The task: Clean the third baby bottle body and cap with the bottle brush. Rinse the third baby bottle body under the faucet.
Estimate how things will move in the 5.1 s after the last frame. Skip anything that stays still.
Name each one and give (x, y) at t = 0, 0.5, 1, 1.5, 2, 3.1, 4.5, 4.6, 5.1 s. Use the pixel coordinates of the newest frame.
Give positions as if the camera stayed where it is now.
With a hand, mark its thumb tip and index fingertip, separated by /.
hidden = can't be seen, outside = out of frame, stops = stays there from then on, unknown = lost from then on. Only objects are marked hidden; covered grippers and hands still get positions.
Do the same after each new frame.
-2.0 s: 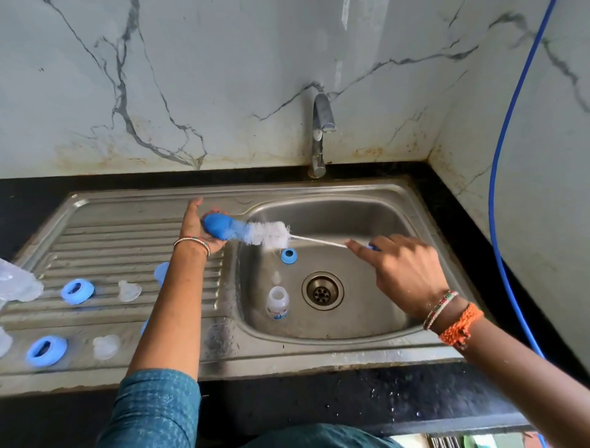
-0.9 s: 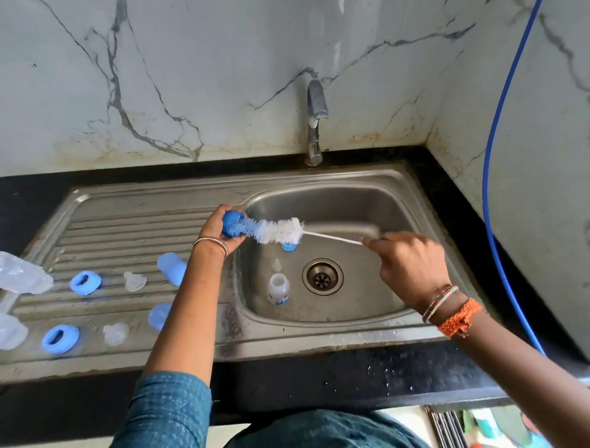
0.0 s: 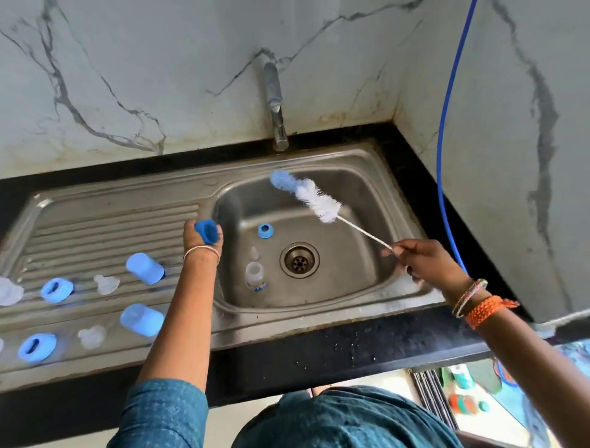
bottle brush with blue and white bristles: (330, 212) (431, 187) stops
blue bottle cap: (206, 231) (311, 229) (328, 240) (325, 272) (329, 264) stops
small clear printed baby bottle: (255, 276) (255, 276) (255, 276) (255, 276) (253, 271) (268, 156) (280, 171) stops
left hand: (201, 218)/(204, 221) (313, 215)/(310, 222) (323, 235)/(331, 241) (254, 242)/(259, 239) (237, 250)/(238, 243) (265, 159)/(264, 161) (275, 164)/(277, 174) (281, 171)/(270, 167) (268, 167)/(287, 176)
right hand: (397, 251)/(384, 255) (460, 250)/(463, 244) (319, 251)/(317, 230) (330, 288)/(320, 267) (253, 283)/(243, 262) (276, 140)/(278, 137) (275, 153)/(277, 166) (279, 157)/(278, 169) (274, 145)/(288, 162)

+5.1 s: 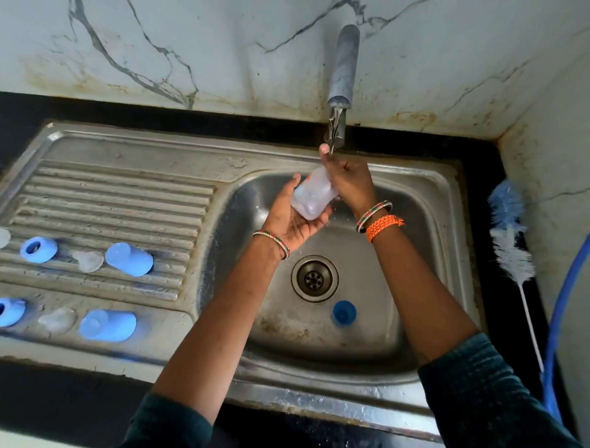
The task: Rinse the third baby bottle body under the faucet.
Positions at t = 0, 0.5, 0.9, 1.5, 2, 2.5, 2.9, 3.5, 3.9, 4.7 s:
small clear printed baby bottle: (313, 192) (311, 188) (315, 183) (306, 184) (311, 187) (318, 184) (319, 196) (320, 181) (298, 181) (313, 180)
left hand: (305, 177)/(326, 194) (301, 174)/(316, 193) (300, 171)/(313, 186) (295, 186)/(319, 212) (301, 187)/(324, 208) (306, 182)/(331, 209) (303, 187)/(328, 205) (312, 173)/(328, 186) (282, 167)/(300, 190) (313, 170)/(309, 168)
right hand: (321, 149)/(333, 179) (320, 156)/(317, 183) (330, 146)/(324, 169) (313, 159)/(311, 164) (317, 164)/(312, 174) (312, 163)/(325, 148) (326, 158)/(320, 174) (342, 144)/(337, 155) (327, 197)/(309, 171) (326, 156)/(321, 176)

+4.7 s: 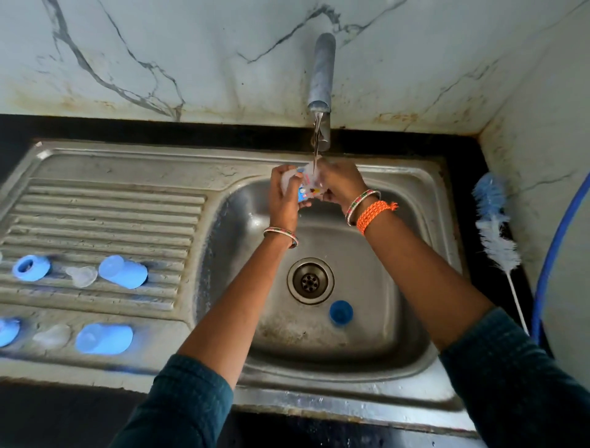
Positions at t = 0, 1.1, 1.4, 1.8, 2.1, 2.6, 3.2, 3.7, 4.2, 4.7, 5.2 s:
small clear printed baby bottle: (301, 183) (306, 169) (296, 163) (297, 161) (293, 157) (293, 184) (308, 200) (300, 179) (310, 177) (295, 193) (318, 178)
left hand: (300, 174)/(297, 172) (279, 165)/(310, 178) (315, 151)/(302, 157) (296, 145)/(288, 142) (302, 152)/(288, 142) (274, 164)/(295, 171) (313, 183)/(301, 160) (317, 190)/(296, 137) (319, 194)/(275, 142) (264, 200)/(264, 193) (324, 193)/(312, 155)
right hand: (313, 159)/(308, 179) (286, 169)/(297, 162) (304, 146)/(305, 159) (310, 158)/(291, 156) (309, 168)/(309, 174) (305, 189)/(305, 172) (327, 199)/(326, 188) (317, 206)/(296, 183) (302, 174)/(330, 146) (294, 182)/(299, 177) (323, 166)/(304, 171)

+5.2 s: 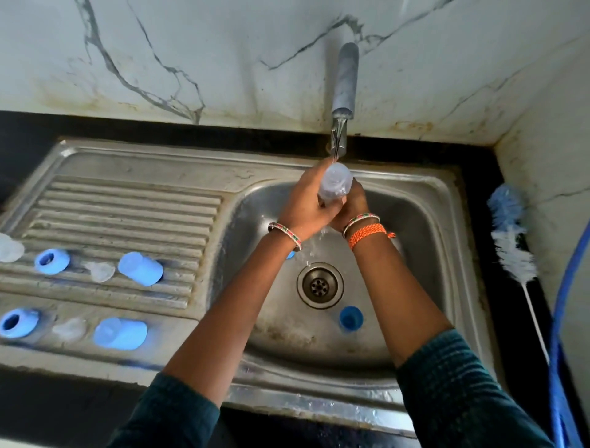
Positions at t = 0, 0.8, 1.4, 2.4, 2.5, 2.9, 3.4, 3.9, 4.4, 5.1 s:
small clear printed baby bottle: (335, 183) (314, 184) (325, 184) (339, 187) (336, 191) (323, 209) (314, 206) (326, 204) (200, 197) outside
left hand: (340, 198)/(330, 160) (289, 173)/(300, 178) (310, 183)/(331, 184) (290, 191)/(307, 193) (291, 193)/(308, 194) (286, 220)/(300, 220) (288, 221)/(303, 224) (324, 190)/(321, 187) (213, 175)/(213, 169) outside
right hand: (340, 172)/(320, 176) (327, 151)/(325, 176) (311, 181)/(331, 154) (347, 183)/(331, 188) (337, 186)/(321, 195) (314, 203)/(326, 188) (308, 194)/(320, 190) (344, 207)/(330, 206) (222, 173)/(229, 183) outside/(18, 191)

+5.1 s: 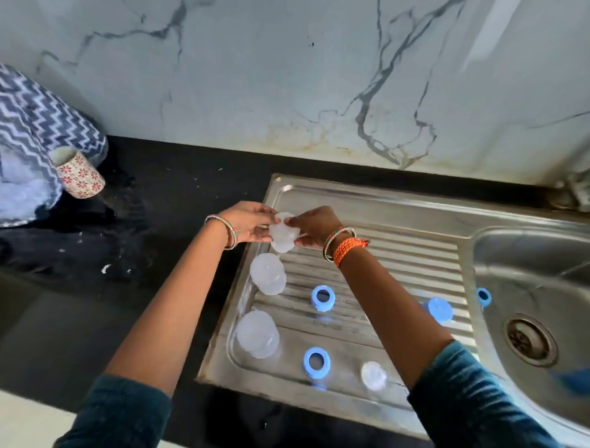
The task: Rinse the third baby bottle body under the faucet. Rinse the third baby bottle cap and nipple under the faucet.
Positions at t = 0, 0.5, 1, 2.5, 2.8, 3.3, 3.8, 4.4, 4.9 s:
blue bottle screw ring: (483, 297) (483, 297) (483, 297) outside (586, 241) outside outside outside outside
left hand: (280, 224)/(279, 217) (269, 212)/(267, 214) (446, 185)/(448, 184) outside outside outside outside outside outside
right hand: (284, 222)/(292, 226) (278, 204)/(287, 222) (457, 224)/(452, 233) outside outside outside outside outside outside

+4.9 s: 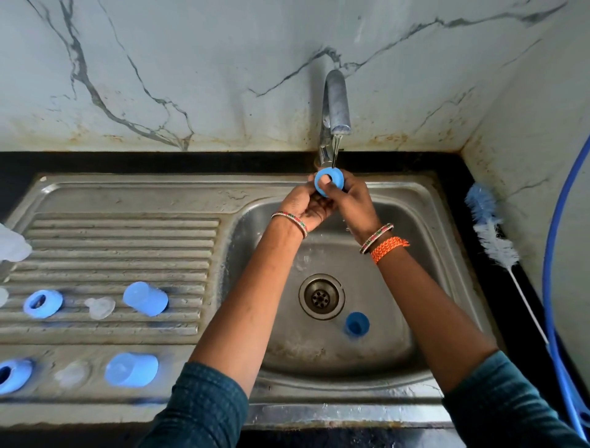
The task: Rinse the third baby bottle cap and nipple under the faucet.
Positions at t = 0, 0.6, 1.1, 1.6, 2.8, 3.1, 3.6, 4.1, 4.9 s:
blue bottle screw ring: (329, 181) (325, 178) (316, 186) (329, 184) (329, 192) (342, 186) (340, 187) stops
left hand: (325, 180)/(331, 180) (311, 173)/(320, 178) (313, 182)/(320, 183) (319, 172)/(327, 175) (322, 196)/(332, 183) (333, 193)/(344, 182) (332, 189)/(330, 198) (329, 180)/(328, 199) (330, 184)/(327, 212)
right hand: (319, 181)/(315, 177) (308, 175)/(314, 177) (318, 164)/(316, 191) (324, 201)/(325, 176) (335, 212)/(330, 187) (338, 204)/(347, 171) (336, 199)/(335, 174) (337, 187)/(333, 160) (334, 182)/(326, 187)

